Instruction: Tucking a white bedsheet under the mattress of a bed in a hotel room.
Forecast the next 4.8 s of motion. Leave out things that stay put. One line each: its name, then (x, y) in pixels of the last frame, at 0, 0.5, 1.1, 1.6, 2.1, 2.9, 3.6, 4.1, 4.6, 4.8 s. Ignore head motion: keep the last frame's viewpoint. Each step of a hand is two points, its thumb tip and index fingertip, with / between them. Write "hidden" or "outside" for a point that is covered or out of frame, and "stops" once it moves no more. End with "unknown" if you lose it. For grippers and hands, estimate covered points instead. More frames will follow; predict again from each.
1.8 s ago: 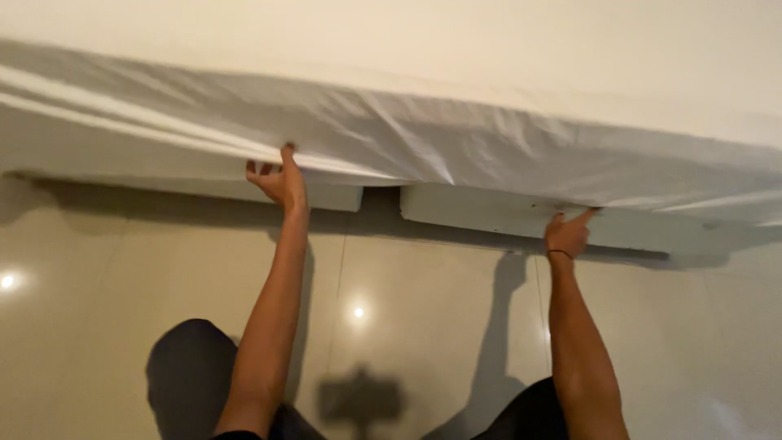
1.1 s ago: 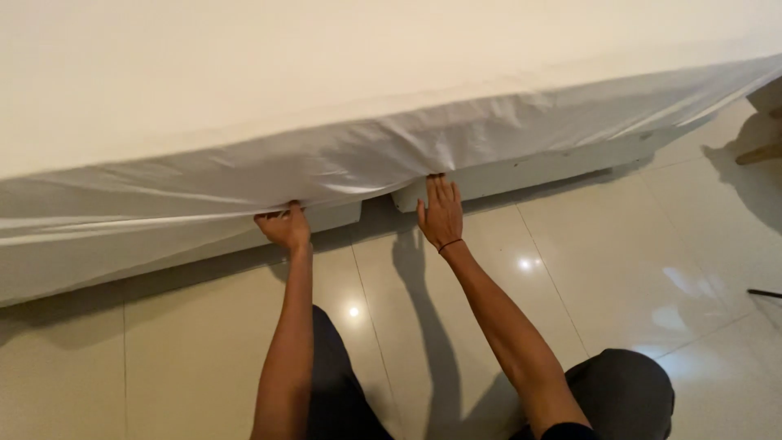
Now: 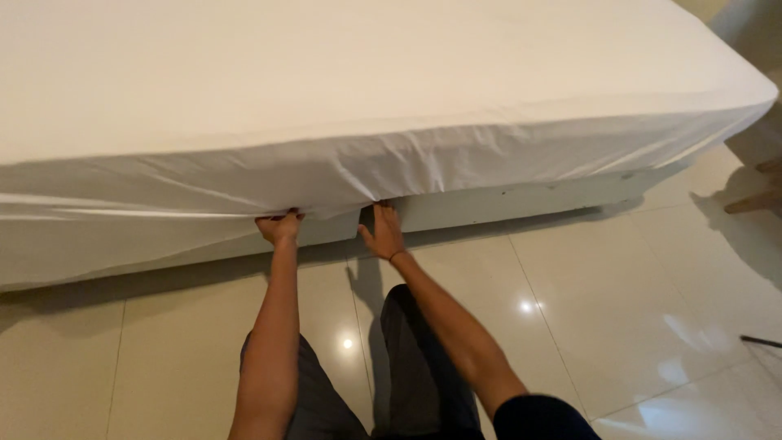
white bedsheet: (348, 110) (344, 112) (333, 112) (340, 122) (327, 126) (314, 132) (324, 132) (322, 130) (346, 134) (341, 134)
left hand: (293, 209)/(270, 205) (274, 221)/(263, 223) (264, 213)/(260, 209) (252, 213)/(259, 207) (241, 205)/(247, 200) (229, 231)/(249, 233) (171, 238)/(193, 228) (139, 249)/(166, 224) (147, 248)/(176, 242) (204, 260)/(222, 252)
right hand: (357, 231)/(373, 202) (377, 201)/(360, 193) (394, 206)/(373, 192) (381, 205)/(360, 189) (370, 190)/(351, 173) (375, 220)/(354, 206) (382, 228)/(353, 215) (388, 220)/(359, 207) (392, 220)/(369, 208) (388, 217)/(367, 204)

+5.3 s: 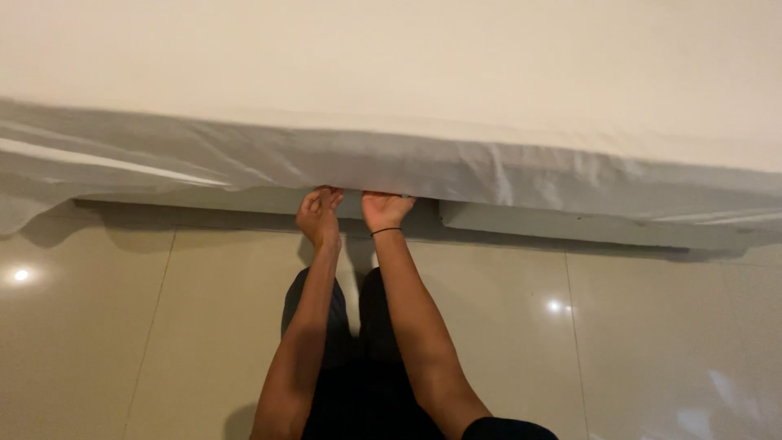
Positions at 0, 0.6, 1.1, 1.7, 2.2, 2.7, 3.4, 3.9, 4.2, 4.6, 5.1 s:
white bedsheet: (397, 100) (394, 104) (389, 108) (397, 99) (381, 83) (375, 81) (416, 60) (419, 45) (398, 42) (345, 37) (348, 32)
left hand: (327, 188)/(329, 189) (289, 191)/(283, 190) (306, 184)/(328, 174) (314, 169)/(339, 163) (287, 197)/(302, 199) (225, 186)/(226, 189) (206, 160)/(207, 156) (230, 142)/(238, 146) (227, 140)/(230, 143) (200, 141)/(202, 146) (197, 155)/(194, 161)
right hand: (418, 176)/(398, 160) (420, 186)/(403, 172) (413, 189)/(396, 173) (406, 211)/(377, 194) (402, 218)/(386, 200) (397, 210)/(377, 199) (390, 169)/(377, 161) (340, 161)/(325, 151) (324, 160)/(315, 148) (332, 171)/(325, 163) (338, 173)/(327, 165)

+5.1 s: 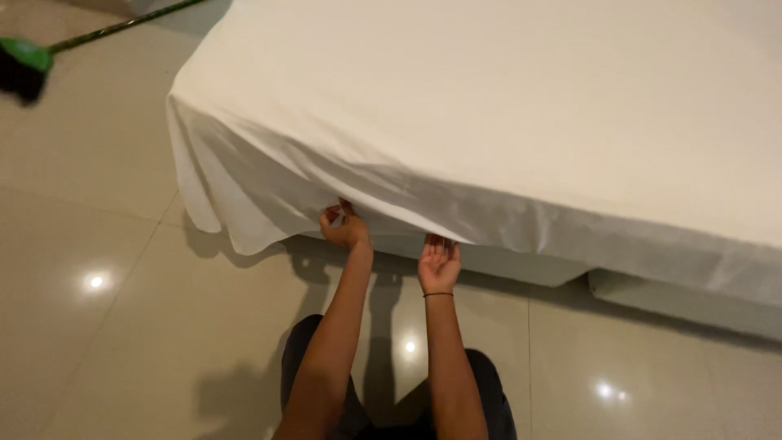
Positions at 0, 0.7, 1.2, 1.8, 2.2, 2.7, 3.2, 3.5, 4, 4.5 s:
white bedsheet: (495, 134) (489, 145) (509, 163) (526, 178) (526, 179) (523, 179) (536, 184) (534, 184) (524, 186) (523, 182)
left hand: (342, 205)/(340, 211) (348, 195)/(341, 204) (341, 197)/(336, 207) (419, 245)/(418, 235) (382, 240)/(410, 224) (384, 244)/(405, 217) (411, 261)/(413, 258) (412, 261)/(412, 263) (404, 250)/(404, 253) (377, 255)/(391, 241)
right hand: (455, 242)/(447, 233) (489, 250)/(478, 232) (518, 261)/(489, 240) (537, 263)/(512, 232) (528, 277)/(505, 245) (498, 284)/(473, 259) (495, 277)/(487, 265) (499, 286)/(483, 258) (502, 304)/(473, 275) (498, 292)/(469, 263)

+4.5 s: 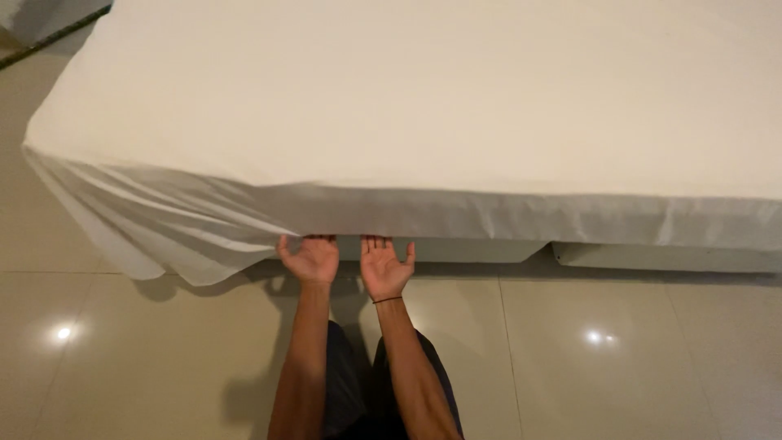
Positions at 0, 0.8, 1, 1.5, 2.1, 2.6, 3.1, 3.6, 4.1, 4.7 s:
white bedsheet: (415, 125) (389, 140) (385, 139) (425, 114) (427, 110) (424, 129) (386, 152) (376, 121) (395, 93) (402, 101)
left hand: (288, 230)/(305, 214) (267, 239)/(314, 217) (257, 240)/(292, 205) (276, 253)/(306, 222) (291, 254)/(322, 248) (266, 253)/(272, 243) (188, 238)/(223, 210) (143, 191)/(176, 167) (176, 152)/(173, 156) (167, 155)/(136, 172)
right hand: (414, 239)/(384, 217) (409, 215)/(389, 198) (402, 224)/(381, 206) (401, 251)/(384, 241) (406, 243)/(385, 229) (390, 267)/(376, 252) (334, 251)/(319, 237) (308, 197)/(286, 183) (318, 157)/(300, 145) (330, 208)/(325, 202)

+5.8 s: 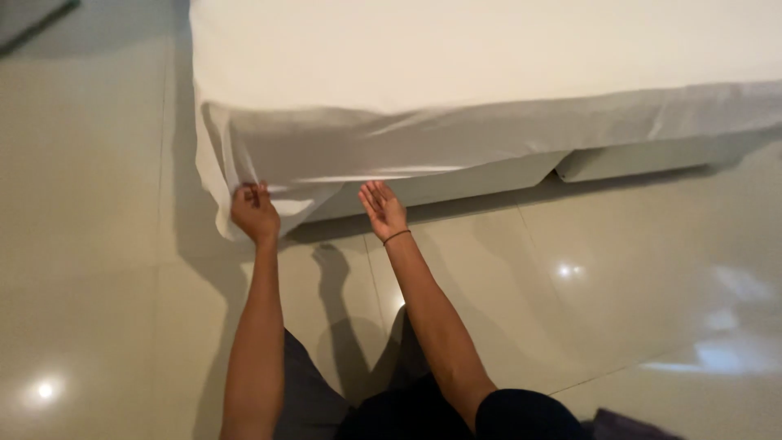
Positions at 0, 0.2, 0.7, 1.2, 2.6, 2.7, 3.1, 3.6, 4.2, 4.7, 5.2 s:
white bedsheet: (464, 83) (453, 84) (443, 80) (430, 60) (421, 57) (423, 54) (446, 66) (438, 88) (559, 96) stops
left hand: (260, 182)/(258, 189) (263, 185)/(262, 190) (261, 179)/(258, 181) (268, 182)/(257, 174) (261, 189)/(272, 184) (237, 184)/(267, 173) (186, 183)/(211, 170) (199, 263)/(211, 255) (340, 297)/(342, 288) (354, 331)/(354, 320) (276, 371)/(272, 358)
right hand: (381, 182)/(374, 180) (385, 175)/(371, 174) (385, 176)/(357, 170) (381, 176)/(353, 164) (350, 176)/(339, 172) (356, 179)/(344, 183) (376, 179)/(356, 164) (351, 221)/(347, 216) (381, 265)/(366, 270) (377, 305)/(368, 308) (284, 313)/(273, 319)

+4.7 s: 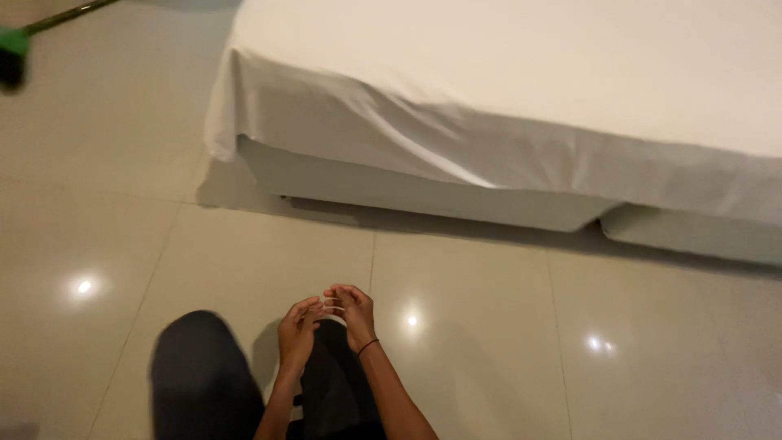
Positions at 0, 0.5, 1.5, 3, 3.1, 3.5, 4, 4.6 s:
white bedsheet: (507, 95) (507, 95) (507, 95) outside outside outside outside outside
left hand: (313, 306)/(317, 298) (226, 310)/(228, 300) unknown
right hand: (339, 286)/(331, 288) (246, 261)/(237, 266) (164, 160)/(157, 176) (323, 104)/(316, 98) (324, 98)/(316, 92) stops

